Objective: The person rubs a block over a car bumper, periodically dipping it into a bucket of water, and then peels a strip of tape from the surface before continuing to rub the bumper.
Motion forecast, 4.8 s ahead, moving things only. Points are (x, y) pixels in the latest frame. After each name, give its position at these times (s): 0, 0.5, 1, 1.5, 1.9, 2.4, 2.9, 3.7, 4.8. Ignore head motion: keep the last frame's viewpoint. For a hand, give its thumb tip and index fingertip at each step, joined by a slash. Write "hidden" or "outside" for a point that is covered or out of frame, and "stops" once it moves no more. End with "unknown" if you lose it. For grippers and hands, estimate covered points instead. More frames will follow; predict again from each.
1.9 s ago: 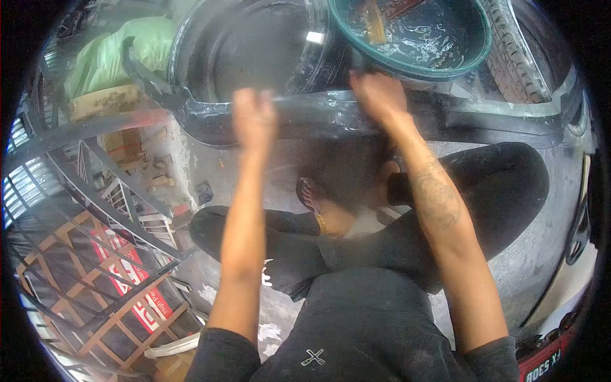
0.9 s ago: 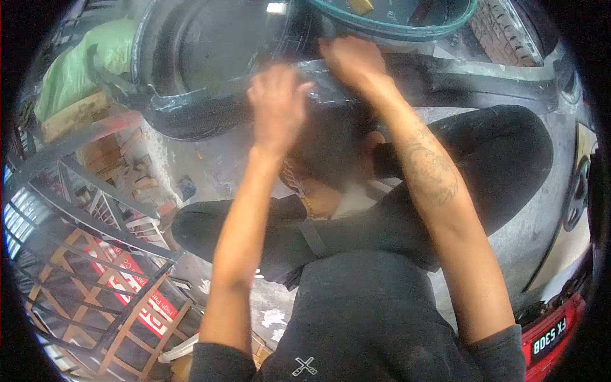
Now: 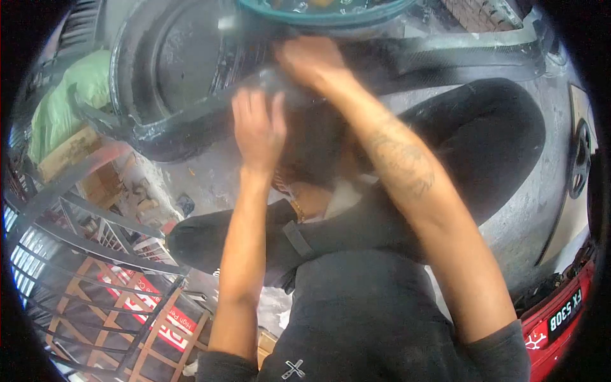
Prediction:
left hand: (279, 94)/(266, 95) (255, 63)/(238, 71) (264, 77)/(251, 84) (235, 78)/(225, 88) (261, 68)/(246, 77) (211, 92)/(203, 102) (189, 98)/(183, 107) (161, 118)/(152, 124) (156, 103)/(151, 111)
right hand: (286, 60)/(289, 59) (286, 60)/(289, 61) (282, 52)/(293, 57) (276, 48)/(296, 60) (273, 50)/(295, 60) (276, 49)/(297, 61) (274, 47)/(295, 60) (234, 56)/(262, 68) (224, 58)/(251, 73)

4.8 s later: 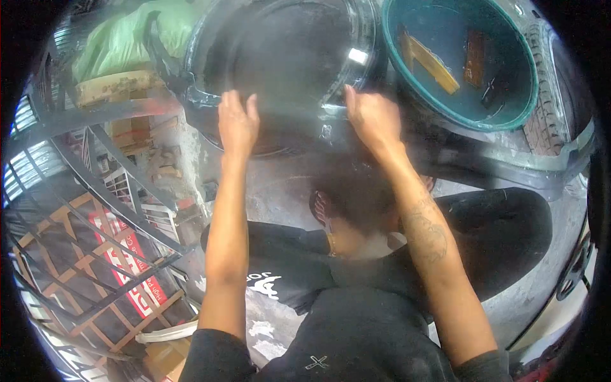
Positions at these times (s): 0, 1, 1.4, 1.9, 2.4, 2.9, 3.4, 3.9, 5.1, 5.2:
dark sandpaper sheet: hidden hidden hidden hidden hidden (289, 103) (311, 109) (315, 106) (293, 88) (306, 109)
left hand: (256, 94)/(245, 99) (299, 97)/(285, 98) (329, 116)/(313, 115) (323, 102)/(308, 103) (323, 99)/(310, 98) (303, 106)/(288, 94) (325, 113)/(319, 102) (327, 110)/(322, 96) (309, 89)/(298, 78) (320, 110)/(308, 99)
right hand: (348, 91)/(361, 115) (348, 89)/(358, 112) (348, 87)/(357, 110) (351, 86)/(357, 109) (351, 88)/(355, 111) (347, 88)/(357, 112) (346, 87)/(354, 110) (341, 87)/(355, 112) stops

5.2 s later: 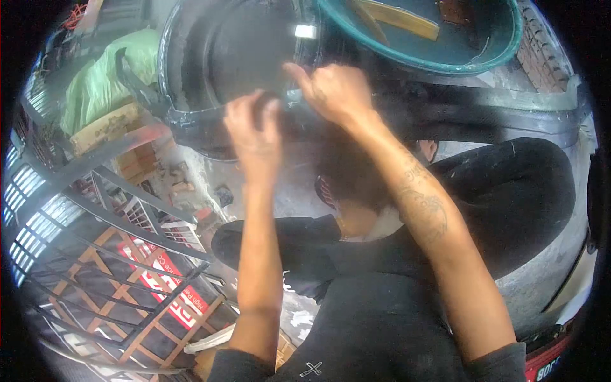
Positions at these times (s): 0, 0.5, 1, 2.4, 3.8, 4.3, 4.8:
grey sanding block: hidden hidden hidden hidden hidden (231, 161) (243, 157)
dark sandpaper sheet: (261, 105) (265, 108) (264, 109) (276, 103) hidden (230, 161) (242, 153)
left hand: (274, 101)/(260, 94) (279, 102)/(268, 97) (277, 103)/(267, 98) (288, 104)/(283, 93) (204, 103)/(199, 106) (231, 162)/(231, 159) (230, 148)/(244, 132)
right hand: (286, 70)/(320, 92) (285, 70)/(321, 92) (287, 70)/(322, 91) (286, 72)/(322, 93) (283, 72)/(324, 94) (278, 83)/(311, 86) (380, 13)/(400, 23)

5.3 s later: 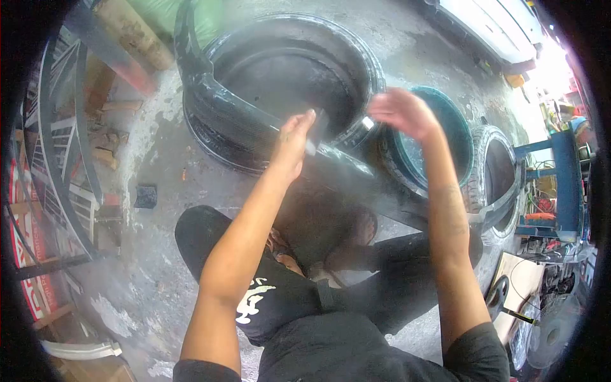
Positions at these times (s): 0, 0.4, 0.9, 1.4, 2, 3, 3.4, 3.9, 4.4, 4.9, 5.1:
grey sanding block: (309, 137) (296, 138) (286, 132) (278, 118) (279, 126) (284, 130) (297, 141) (298, 137) (293, 139) (292, 130) (288, 128)
dark sandpaper sheet: (316, 128) (302, 131) (301, 119) (309, 112) (313, 132) (317, 159) (315, 145) (301, 140) (295, 142) (310, 139) (326, 122)
left hand: (308, 113)/(314, 117) (283, 105)/(304, 120) (311, 153)/(301, 115) (298, 134)/(288, 106) (293, 124)/(291, 108) (308, 140)/(301, 114) (294, 118)/(309, 112) (281, 120)/(297, 109) (271, 118)/(295, 109) (299, 129)/(305, 115) (302, 132)/(303, 111)
right hand: (389, 85)/(373, 100) (304, 115)/(311, 118) (324, 93)/(322, 96) (327, 97)/(333, 95) (338, 115)/(316, 117) (331, 143)/(333, 147) (339, 116)/(340, 124) (313, 121)/(317, 127) (312, 118)/(316, 123) (313, 127)/(316, 125) (338, 116)/(341, 114)

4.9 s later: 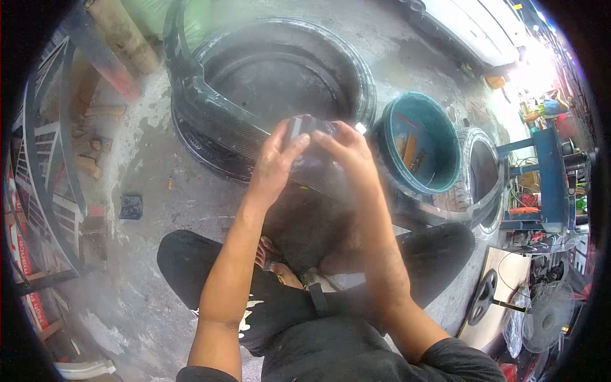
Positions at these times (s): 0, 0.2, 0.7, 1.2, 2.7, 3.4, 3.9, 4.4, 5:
grey sanding block: (296, 137) (293, 135) (305, 149) (297, 144) (290, 151) (278, 133) (254, 121) (298, 133) hidden
dark sandpaper sheet: (313, 145) (331, 128) (319, 125) (300, 145) (289, 145) (279, 131) (252, 120) (300, 132) hidden
left hand: (304, 135)/(307, 121) (309, 139)/(307, 117) (316, 155)/(308, 124) (274, 118)/(303, 118) (276, 124)/(292, 124) (284, 121)/(290, 111) (250, 108)/(249, 99) (299, 113)/(299, 119) (233, 101)/(224, 90)
right hand: (317, 133)/(318, 132) (343, 123)/(345, 121) (339, 127)/(342, 119) (323, 141)/(324, 144) (312, 137)/(306, 127) (380, 116)/(383, 114) (393, 158)/(392, 158) (344, 133)/(343, 146) (342, 160)/(353, 173)

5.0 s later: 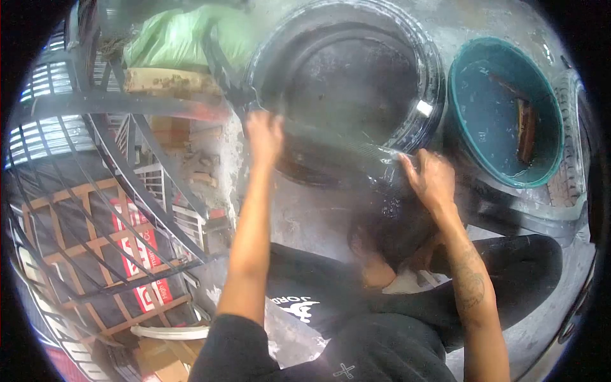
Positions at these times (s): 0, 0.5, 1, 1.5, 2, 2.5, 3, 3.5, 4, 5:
left hand: (280, 119)/(269, 112) (306, 124)/(291, 120) (319, 133)/(308, 127) (333, 134)/(319, 130) (312, 125)/(303, 126) (375, 150)/(365, 149) (336, 135)/(326, 134) (384, 154)/(372, 150) (331, 128)/(322, 125) (321, 120)/(300, 114)
right hand: (400, 157)/(421, 167) (406, 153)/(422, 167) (408, 153)/(422, 167) (408, 152)/(422, 166) (408, 154)/(422, 168) (410, 152)/(423, 168) (412, 154)/(423, 169) (411, 151)/(422, 167) (410, 151)/(422, 167) (407, 158)/(422, 167)

